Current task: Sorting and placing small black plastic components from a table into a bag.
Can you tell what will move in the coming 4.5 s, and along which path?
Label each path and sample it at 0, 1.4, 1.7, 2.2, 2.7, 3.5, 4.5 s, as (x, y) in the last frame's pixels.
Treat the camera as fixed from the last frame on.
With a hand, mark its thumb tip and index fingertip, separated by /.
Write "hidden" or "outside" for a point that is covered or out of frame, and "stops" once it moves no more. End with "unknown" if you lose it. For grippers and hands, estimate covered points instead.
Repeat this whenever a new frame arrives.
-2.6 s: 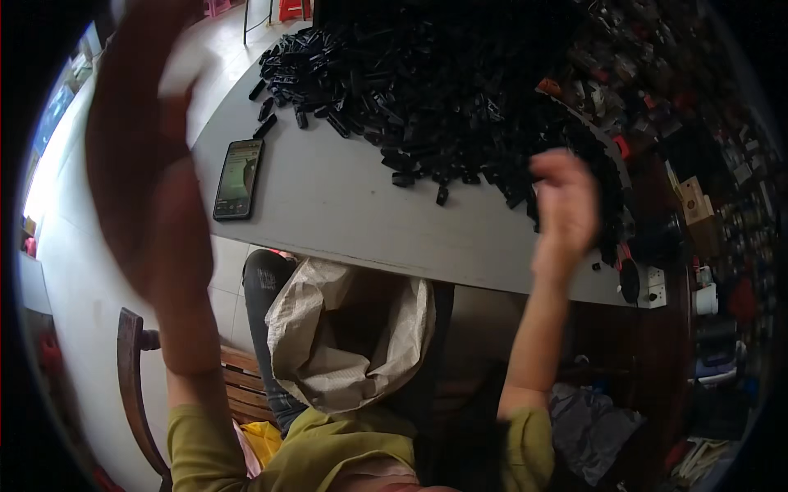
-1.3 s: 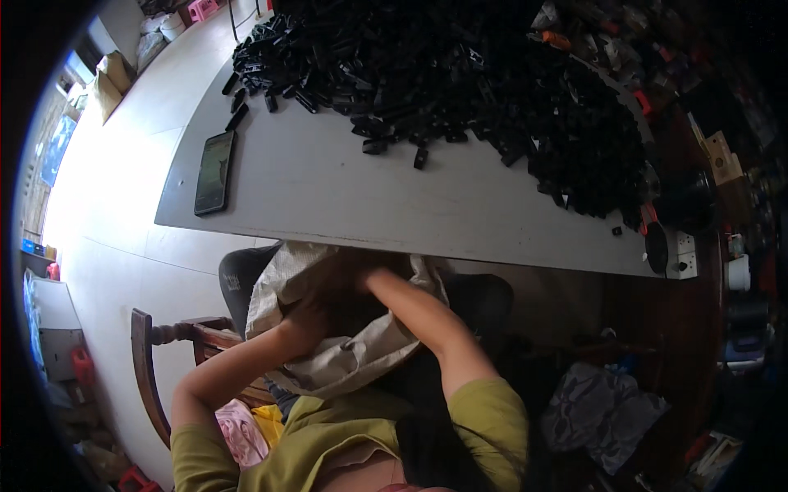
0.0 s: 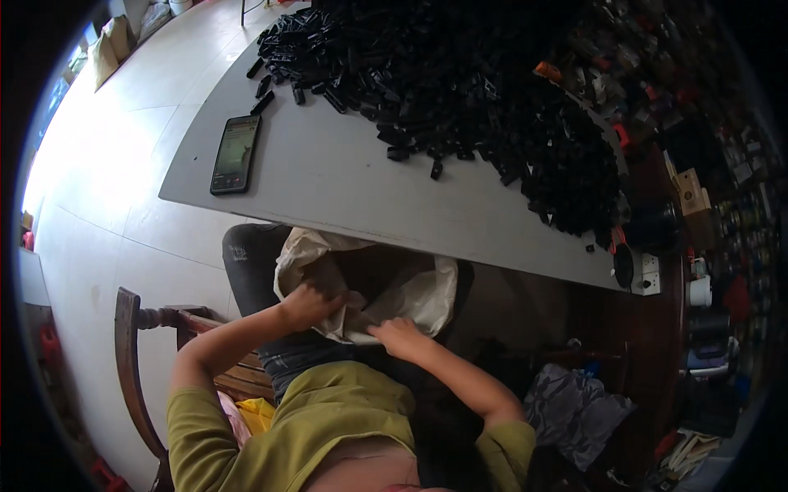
beige woven sack: (366, 289) (378, 265) (378, 265) (364, 276) (357, 306) (360, 312) (358, 313)
small black plastic clip: hidden (415, 211) (403, 281) hidden hidden hidden hidden
left hand: (318, 323)/(343, 296) (377, 219)/(394, 211) (348, 287)/(374, 275) (366, 246)/(375, 231) (355, 328)/(357, 318) (331, 301)/(324, 269) (319, 336)/(316, 337)
right hand: (384, 338)/(367, 329) (415, 227)/(418, 212) (397, 287)/(389, 276) (406, 318)/(402, 299) (368, 350)/(360, 347) (371, 332)/(372, 335) (376, 314)/(376, 314)

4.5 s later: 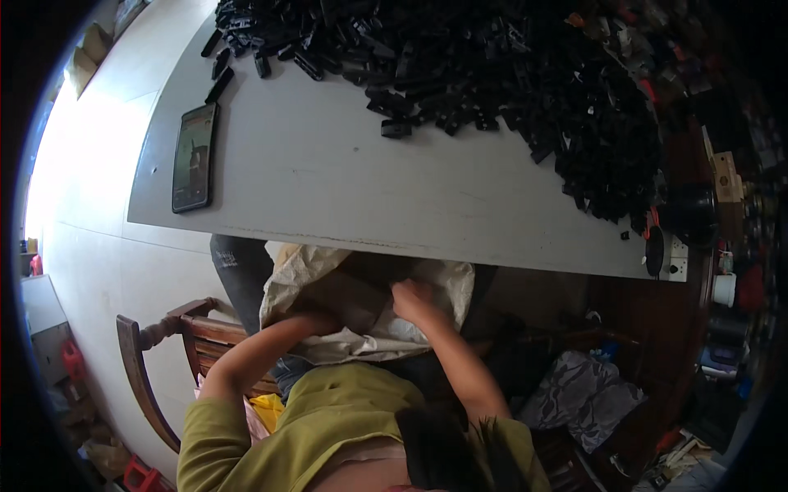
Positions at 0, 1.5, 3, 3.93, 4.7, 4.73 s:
long black plastic piece: hidden hidden (330, 160) (388, 239) hidden hidden
long black plastic piece: hidden hidden (340, 90) (340, 90) (353, 142) (359, 156)
small black plastic clip: hidden hidden (402, 133) (402, 133) (430, 151) (430, 153)
left hand: (326, 324)/(324, 323) (360, 361)/(381, 343) (330, 169)/(338, 151) (374, 249)/(372, 231) (362, 146)/(358, 117) (361, 157)/(357, 126)
right hand: (386, 302)/(386, 301) (403, 301)/(401, 301) (428, 230)/(430, 216) (391, 206)/(393, 185) (427, 151)/(435, 136) (430, 151)/(436, 134)

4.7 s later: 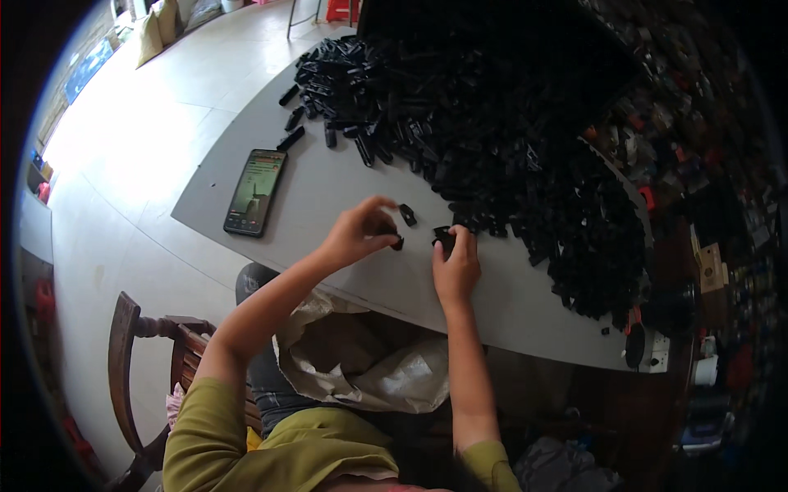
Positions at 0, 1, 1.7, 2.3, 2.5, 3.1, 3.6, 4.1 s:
long black plastic piece: (390, 235) (392, 277) hidden hidden hidden hidden hidden hidden
small black plastic clip: (443, 244) (424, 289) hidden hidden hidden hidden hidden hidden
small black plastic clip: hidden (468, 275) (465, 269) (465, 250) (485, 259) (453, 284) (453, 292) (436, 307)
long black plastic piece: hidden hidden hidden hidden hidden (420, 258) (414, 284) (400, 296)
left hand: (390, 236)/(392, 211) (383, 284)/(392, 269) (405, 197)/(413, 177) (467, 198)/(475, 170) (453, 209)/(462, 184) (410, 270)/(417, 261) (409, 293)/(416, 271) (396, 304)/(403, 289)
right hand: (443, 243)/(451, 229) (414, 294)/(419, 276) (459, 272)/(470, 263) (460, 255)/(469, 243) (480, 263)/(491, 254) (449, 289)/(462, 282) (444, 300)/(454, 288) (427, 315)/(434, 297)

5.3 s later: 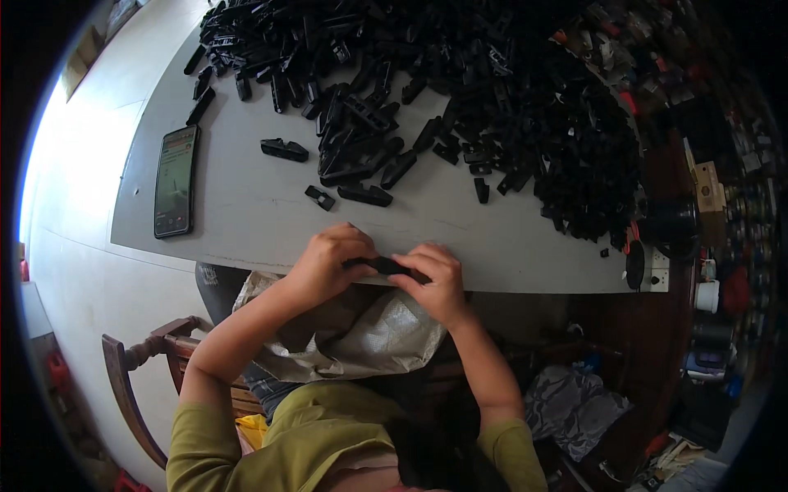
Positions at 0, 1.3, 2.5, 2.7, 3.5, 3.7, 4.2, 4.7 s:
small black plastic clip: (320, 197) (355, 247) (410, 264) (404, 267) (410, 264) (397, 261) (386, 277) hidden
long black plastic piece: (364, 194) (366, 199) (375, 256) (378, 254) (380, 257) (374, 252) (384, 257) (385, 283)
left hand: (366, 273)/(370, 256) (352, 216)/(356, 202) (362, 260)/(371, 246) (359, 256)/(368, 242) (364, 263)/(369, 248) (365, 260)/(369, 246) (384, 260)/(388, 246) (372, 284)/(377, 272)
right hand: (396, 276)/(399, 254) (367, 246)/(363, 225) (409, 272)/(407, 249) (397, 270)/(401, 249) (404, 268)/(406, 245) (390, 268)/(391, 238) outside (579, 260)/(587, 233)

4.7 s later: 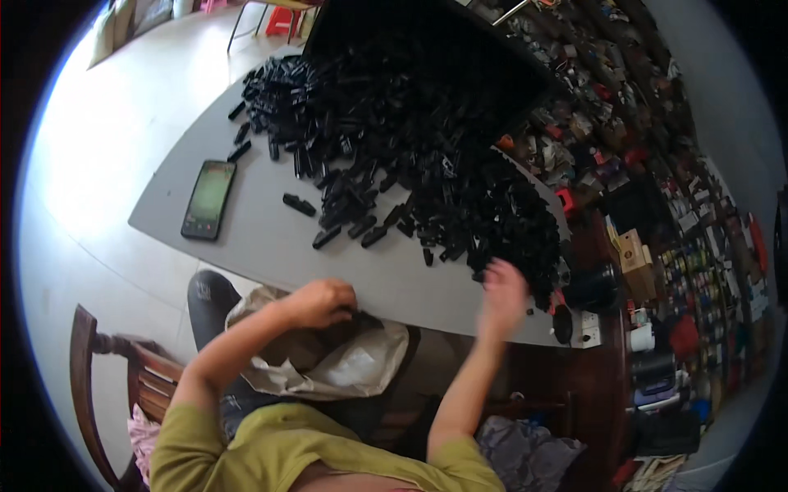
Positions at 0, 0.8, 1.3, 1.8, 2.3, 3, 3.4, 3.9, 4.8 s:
long black plastic piece: (326, 236) (349, 269) (337, 278) hidden hidden hidden hidden hidden hidden
long black plastic piece: (373, 236) (373, 236) (373, 236) (373, 236) (337, 262) (331, 286) (322, 293) (331, 303) hidden
long black plastic piece: (362, 226) (362, 226) (362, 226) (367, 227) (339, 241) (329, 252) (329, 252) (329, 252) (332, 285)
small black plastic clip: hidden hidden hidden hidden hidden (380, 276) (349, 293) (352, 304) hidden
small black plastic clip: hidden hidden hidden hidden hidden (360, 263) (360, 263) (360, 263) (357, 292)
left hand: (347, 319)/(352, 309) (332, 288)/(337, 276) (329, 287)/(331, 274) (369, 251)/(373, 222) (337, 270)/(352, 249) (333, 299)/(341, 277) (323, 300)/(328, 286) (321, 308)/(330, 294) (322, 298)/(326, 280)
right hand: (500, 292)/(506, 276) (364, 278)/(365, 264) (356, 291)/(355, 272) (422, 230)/(435, 214) (370, 243)/(379, 225) (382, 285)/(382, 271) (348, 298)/(349, 281) (344, 309)/(344, 292) (353, 302)/(354, 282)

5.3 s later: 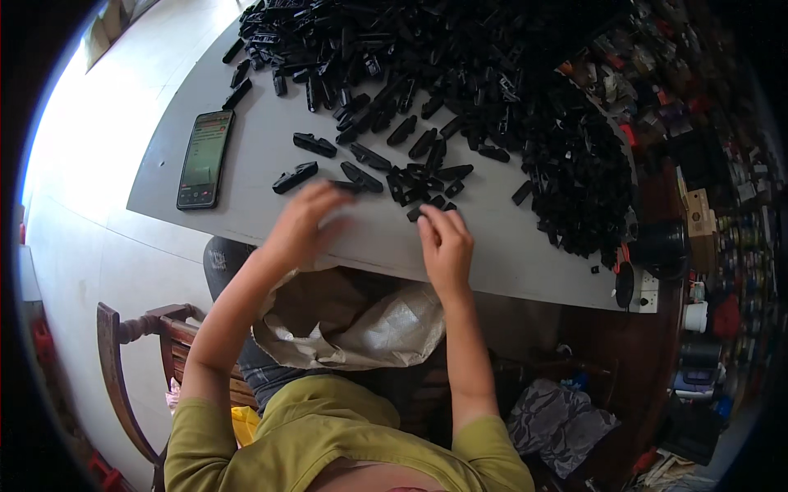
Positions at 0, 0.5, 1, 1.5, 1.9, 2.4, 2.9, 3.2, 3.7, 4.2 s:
long black plastic piece: (343, 187) (354, 216) (365, 233) (365, 244) (381, 269) (381, 269) hidden hidden hidden hidden
long black plastic piece: (361, 177) (361, 177) (361, 177) (361, 177) (373, 204) (365, 231) (368, 240) hidden hidden hidden
long black plastic piece: (371, 157) (371, 157) (371, 157) (371, 157) (371, 157) (371, 157) (371, 157) (371, 157) (363, 191) (364, 224)
small black plastic clip: (417, 214) (436, 220) (394, 247) (393, 250) hidden hidden hidden hidden hidden hidden
small black plastic clip: (451, 207) (451, 207) (451, 207) (451, 207) (464, 216) (401, 238) (405, 242) hidden hidden hidden
small black plastic clip: hidden hidden hidden (434, 201) (434, 201) (434, 201) (434, 201) (433, 202) (446, 207) (395, 233)
left hand: (347, 230)/(353, 210) (354, 232)/(353, 210) (358, 243)/(366, 227) (362, 256)/(372, 239) (360, 212)/(370, 193) (367, 243)/(371, 225) (362, 252)/(368, 236) (362, 225)/(379, 205) (364, 203)/(364, 173) (364, 237)/(371, 218)
right hand: (404, 226)/(414, 211) (425, 220)/(434, 206) (382, 253)/(387, 229) (387, 245)/(394, 225) (444, 218)/(458, 203) (394, 248)/(400, 230) (389, 258)/(389, 238) (433, 216)/(431, 201) (435, 217)/(442, 199) (392, 246)/(400, 223)

